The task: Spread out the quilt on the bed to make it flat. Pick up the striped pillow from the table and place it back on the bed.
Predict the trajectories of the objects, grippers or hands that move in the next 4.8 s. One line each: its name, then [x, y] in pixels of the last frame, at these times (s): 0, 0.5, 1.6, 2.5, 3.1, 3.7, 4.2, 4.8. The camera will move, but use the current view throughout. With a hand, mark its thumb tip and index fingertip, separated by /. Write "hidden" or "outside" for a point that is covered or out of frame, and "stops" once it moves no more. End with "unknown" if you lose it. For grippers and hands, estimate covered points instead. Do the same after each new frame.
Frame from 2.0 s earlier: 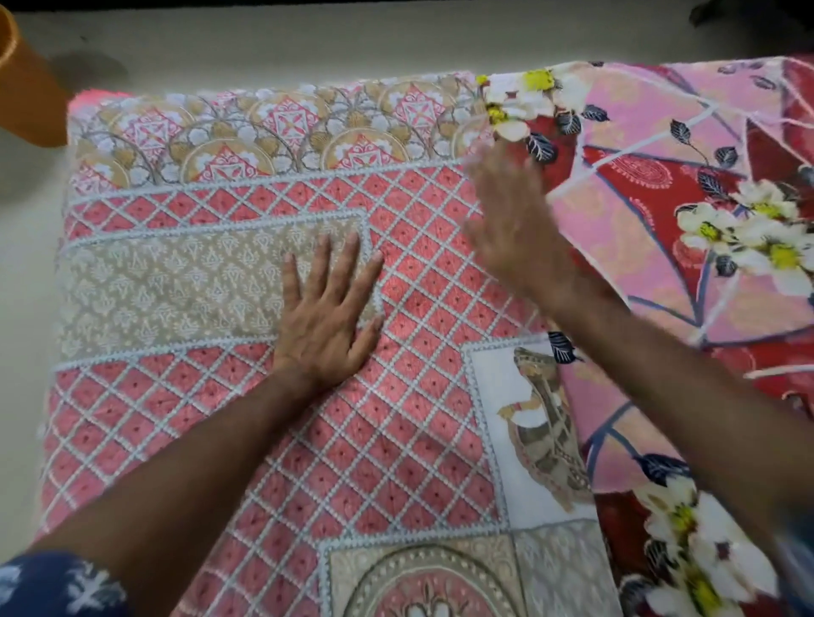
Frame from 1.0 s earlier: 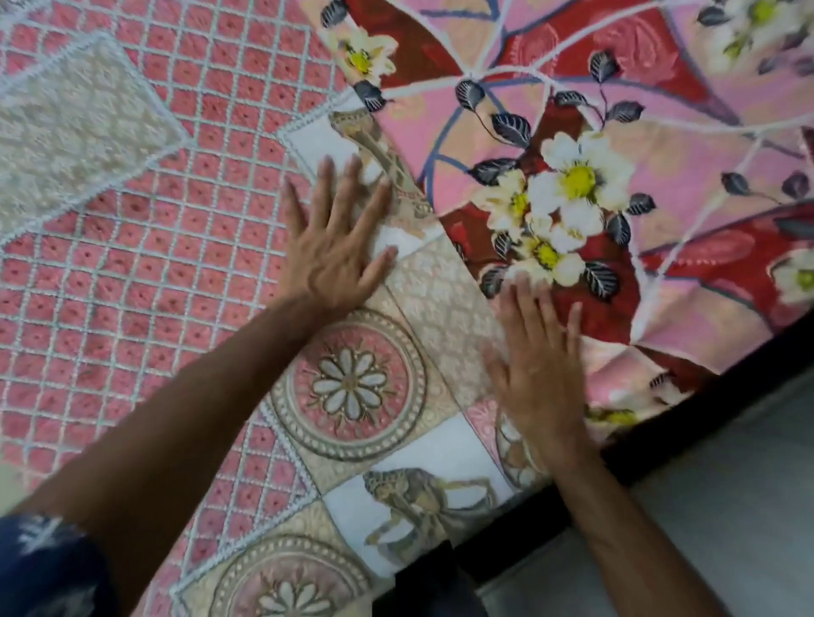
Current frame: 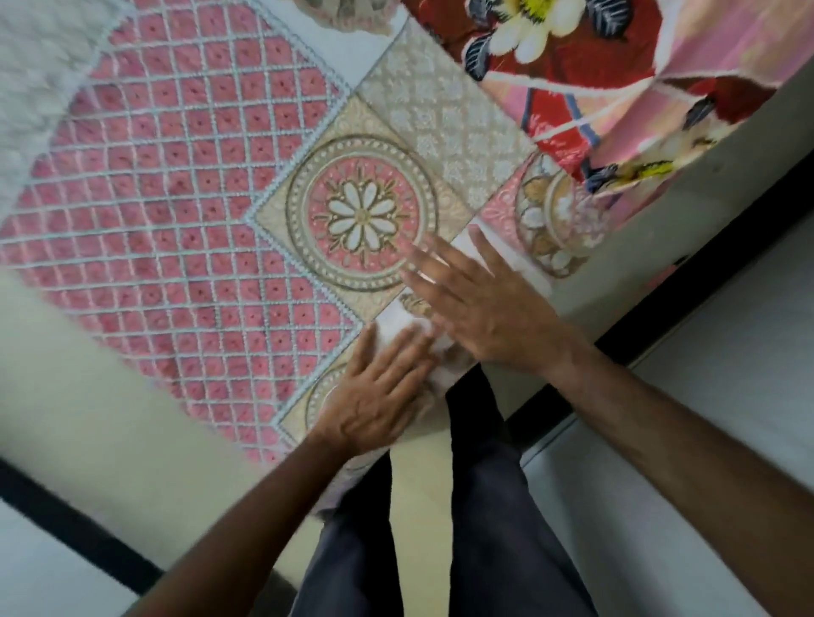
left hand: [424, 384]/[435, 342] [266, 475]/[272, 430] outside unknown
right hand: [440, 304]/[420, 252] [321, 451]/[282, 409] [6, 483]/outside unknown

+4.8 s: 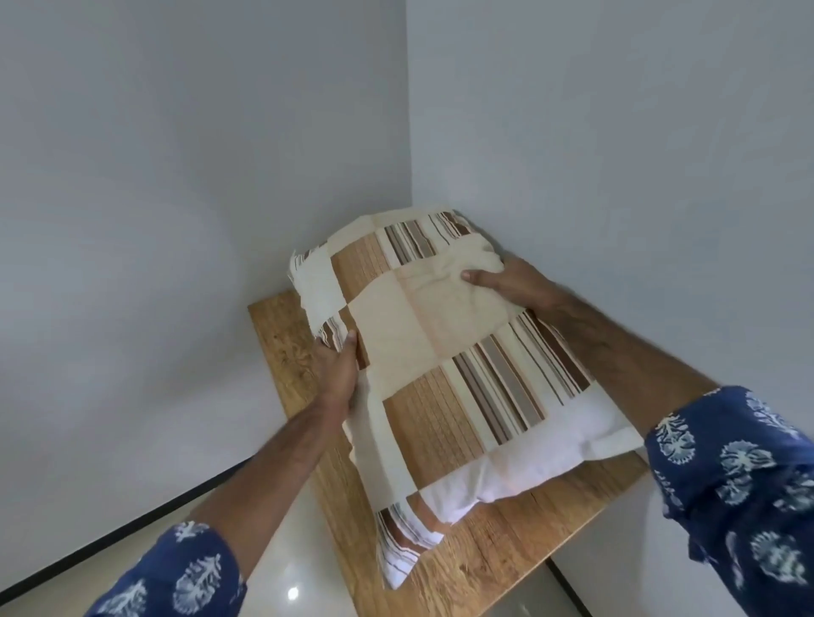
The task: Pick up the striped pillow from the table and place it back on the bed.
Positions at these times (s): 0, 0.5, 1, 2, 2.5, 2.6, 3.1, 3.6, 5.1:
striped beige and brown pillow: [430, 343] [412, 368] outside hidden hidden hidden hidden hidden hidden
left hand: [354, 332]/[335, 332] [311, 315]/[319, 315] [609, 474]/[590, 416] unknown
right hand: [459, 276]/[469, 256] [461, 317]/[461, 303] outside unknown

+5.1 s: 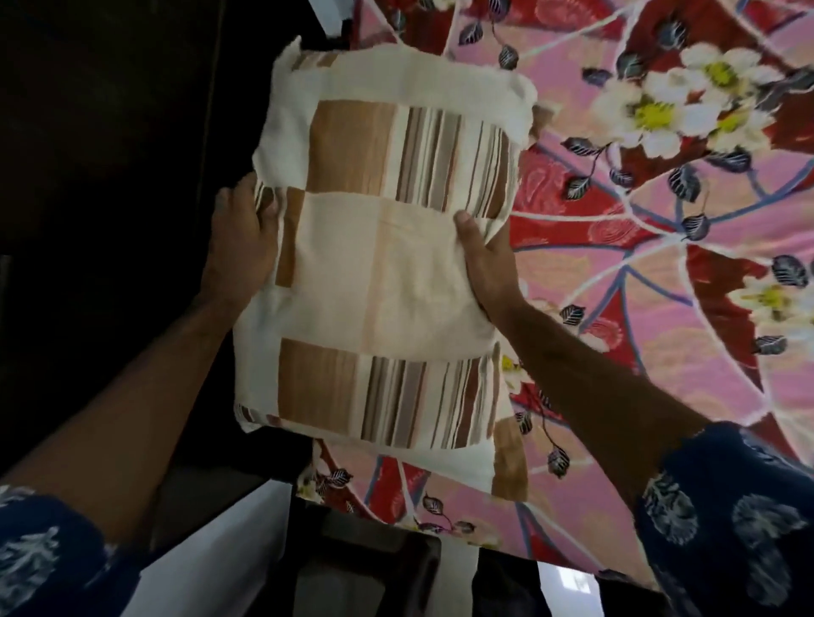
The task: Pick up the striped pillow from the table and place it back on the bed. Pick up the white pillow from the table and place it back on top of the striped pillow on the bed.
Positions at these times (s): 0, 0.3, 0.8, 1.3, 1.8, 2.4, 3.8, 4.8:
left hand: [275, 195]/[260, 178] [345, 228]/[320, 181] [405, 271]/[376, 218] [515, 343]/[479, 262] unknown
right hand: [459, 205]/[491, 205] [452, 210]/[501, 190] [420, 267]/[438, 210] [626, 340]/[653, 233] unknown

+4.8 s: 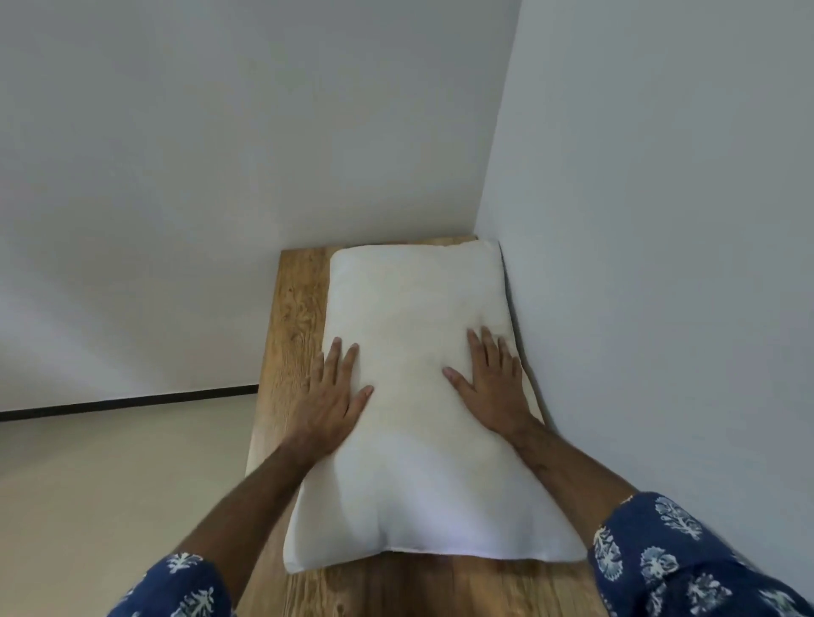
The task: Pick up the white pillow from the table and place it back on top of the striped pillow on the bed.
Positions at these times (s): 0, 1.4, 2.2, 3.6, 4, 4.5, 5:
white pillow: [417, 394] outside hidden hidden hidden hidden hidden
left hand: [369, 386]/[352, 347] outside unknown
right hand: [446, 365]/[471, 335] outside/[150, 516] unknown

